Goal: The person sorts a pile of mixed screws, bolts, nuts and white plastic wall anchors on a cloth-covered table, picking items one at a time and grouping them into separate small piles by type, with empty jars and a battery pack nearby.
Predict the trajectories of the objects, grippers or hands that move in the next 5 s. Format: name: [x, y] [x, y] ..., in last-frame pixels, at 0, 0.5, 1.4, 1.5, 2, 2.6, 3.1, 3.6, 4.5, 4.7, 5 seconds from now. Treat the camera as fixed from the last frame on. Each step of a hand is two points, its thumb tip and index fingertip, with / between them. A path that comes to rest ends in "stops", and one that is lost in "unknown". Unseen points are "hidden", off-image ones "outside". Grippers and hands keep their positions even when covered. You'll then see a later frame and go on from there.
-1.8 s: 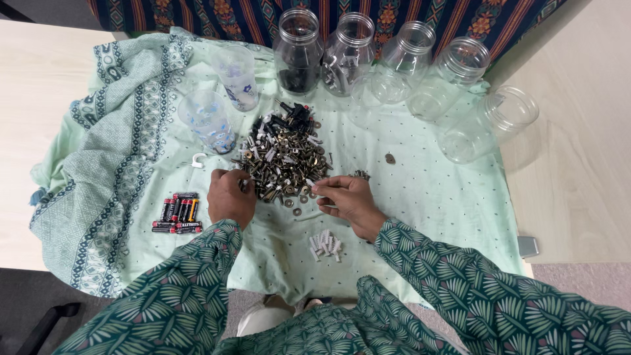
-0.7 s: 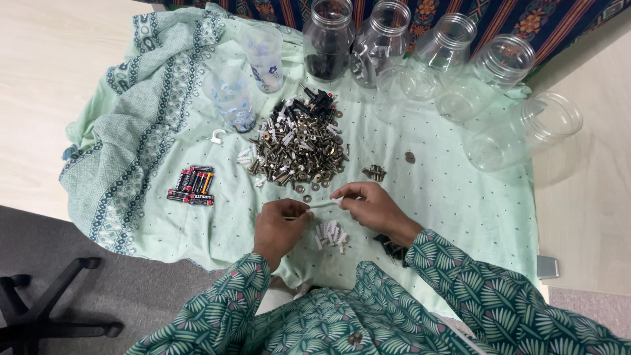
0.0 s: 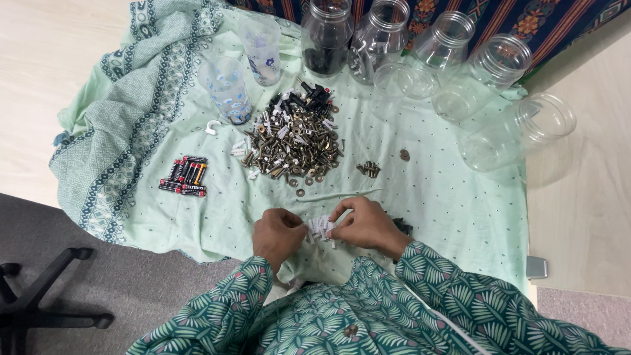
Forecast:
small metal screw: hidden hidden hidden hidden hidden hidden hidden hidden [344, 131] [360, 132] [391, 143]
small metal screw: hidden hidden hidden hidden hidden hidden hidden hidden [337, 133] [352, 136] [364, 146]
left hand: [304, 228]/[297, 227] [305, 219]/[297, 223] [291, 179]/[284, 172] [293, 179]/[287, 172] [294, 178]/[289, 175] [288, 166]/[280, 160] [300, 160]/[295, 156] [306, 154]/[299, 150] [337, 135]/[332, 133] [352, 139]/[350, 138] [363, 147]/[359, 147]
right hand: [331, 237]/[335, 225] [330, 224]/[337, 217] [326, 170]/[332, 159] [325, 171]/[329, 160] [324, 166]/[327, 159] [338, 148]/[338, 146] [316, 157]/[311, 146] [314, 154]/[318, 146] [343, 135]/[346, 130] [362, 136]/[361, 132] [393, 146]/[392, 141]

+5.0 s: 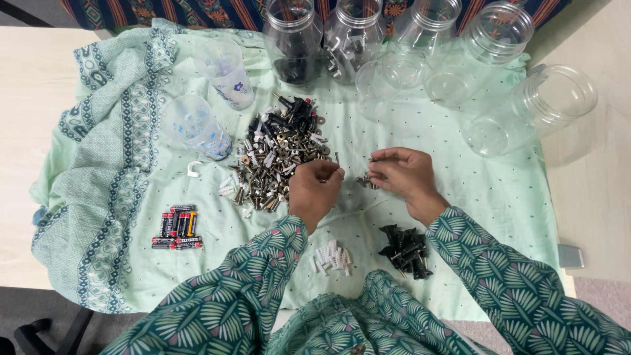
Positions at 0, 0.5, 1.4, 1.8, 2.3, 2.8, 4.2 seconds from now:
small metal screw: [371, 161] [381, 174] [370, 179] hidden hidden hidden hidden
small metal screw: [340, 169] [360, 185] hidden hidden hidden hidden hidden
left hand: [339, 172]/[335, 169] [360, 188]/[354, 188] [376, 185]/[358, 180] [376, 191]/[361, 180] [378, 194]/[361, 181] [368, 197]/[365, 181] [287, 208]/[290, 190]
right hand: [372, 165]/[371, 158] [385, 178]/[383, 173] [377, 174]/[379, 176] [375, 173]/[378, 176] [391, 174]/[376, 177] [396, 178]/[376, 177] [316, 191]/[309, 183]

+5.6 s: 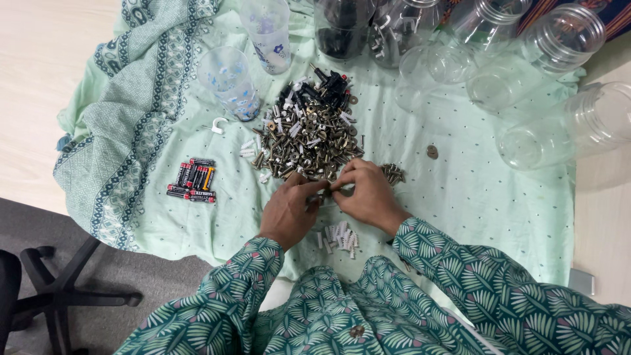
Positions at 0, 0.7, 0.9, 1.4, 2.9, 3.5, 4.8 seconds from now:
flat metal washer: hidden hidden [335, 179] [335, 181] [425, 150] [441, 154] [432, 155]
flat metal washer: hidden hidden [321, 199] [322, 201] [418, 143] [435, 152] [420, 154]
left hand: [315, 202]/[327, 185] [326, 205]/[324, 199] [321, 202]/[323, 193] [321, 202]/[317, 198] [421, 143]/[418, 139] [438, 147]/[432, 145] [342, 155]/[341, 145]
right hand: [336, 193]/[333, 186] [339, 183]/[340, 175] [335, 185]/[337, 171] [339, 186]/[341, 181] [438, 148]/[434, 147] [455, 146]/[454, 147] [359, 156]/[358, 147]

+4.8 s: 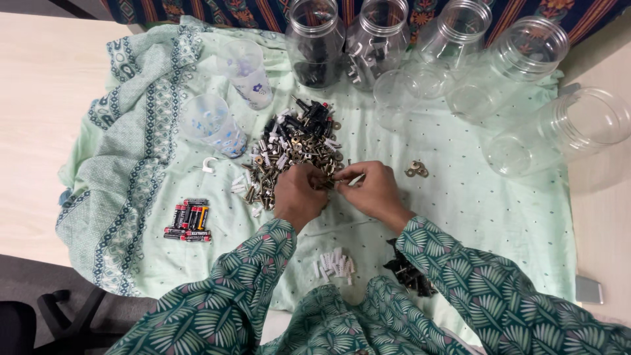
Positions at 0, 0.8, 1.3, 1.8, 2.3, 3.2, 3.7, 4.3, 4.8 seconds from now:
flat metal washer: hidden hidden [296, 184] [289, 188] [291, 185] [373, 168] [398, 167] [419, 167] hidden
flat metal washer: hidden hidden [300, 183] [296, 188] [297, 183] [384, 164] [414, 168] [425, 168] [427, 168]
left hand: [323, 187]/[321, 176] [294, 195]/[291, 189] [294, 192]/[299, 184] [285, 191]/[290, 189] [289, 188]/[292, 188] [369, 171]/[369, 174] [397, 167]/[396, 171] [417, 168]/[408, 164] [416, 161]/[412, 155]
right hand: [338, 186]/[337, 177] [310, 180]/[314, 181] [306, 185]/[307, 179] [300, 193]/[299, 185] [304, 181]/[303, 180] [394, 165]/[387, 166] [426, 167]/[424, 167] [432, 169]/[428, 169] [435, 171]/[430, 169]

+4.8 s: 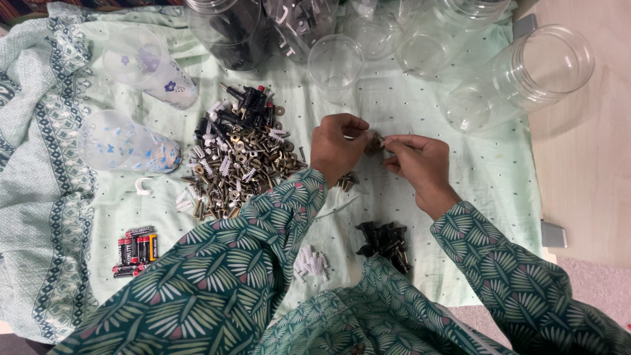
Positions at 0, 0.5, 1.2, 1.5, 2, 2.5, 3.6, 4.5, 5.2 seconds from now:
left hand: [367, 136]/[362, 129] [361, 151]/[364, 129] [359, 153]/[363, 126] [365, 152]/[364, 139] [366, 157]/[363, 135] [360, 165]/[366, 137] [203, 243]/[193, 221] [194, 240]/[193, 231] [180, 234]/[175, 233]
right hand: [389, 145]/[384, 143] [386, 145]/[382, 142] [376, 158]/[379, 142] [376, 160]/[379, 139] [375, 159]/[385, 135] [364, 159]/[372, 137] [233, 232]/[231, 216] [213, 201]/[219, 197] [214, 215]/[218, 209]

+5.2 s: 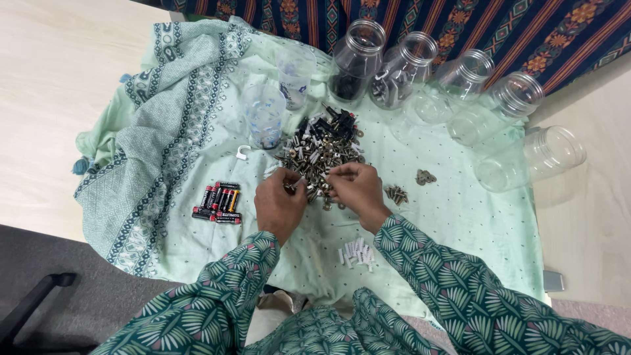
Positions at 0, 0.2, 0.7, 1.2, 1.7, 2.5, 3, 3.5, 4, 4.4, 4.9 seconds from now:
white plastic wall anchor: [298, 182] [316, 184] [329, 172] [347, 164] [350, 188] [349, 238] stops
white plastic wall anchor: [327, 177] [325, 188] [340, 177] [357, 166] [366, 193] [360, 238] [355, 239] [361, 235] stops
left hand: [304, 181]/[296, 181] [319, 181]/[311, 180] [328, 171]/[325, 170] [343, 167]/[339, 165] [350, 192]/[345, 185] [348, 239]/[341, 236] [347, 239]/[339, 236] [342, 245]/[340, 233] [341, 247]/[341, 236] [343, 247]/[341, 235] [336, 201]/[328, 194]
right hand: [329, 177]/[329, 176] [331, 189]/[326, 189] [341, 190]/[331, 190] [358, 170]/[349, 165] [372, 194]/[362, 194] [363, 243]/[362, 240] [358, 247]/[357, 240] [361, 241]/[359, 233] [362, 239]/[360, 233] [363, 236]/[361, 229] [353, 201]/[351, 196]

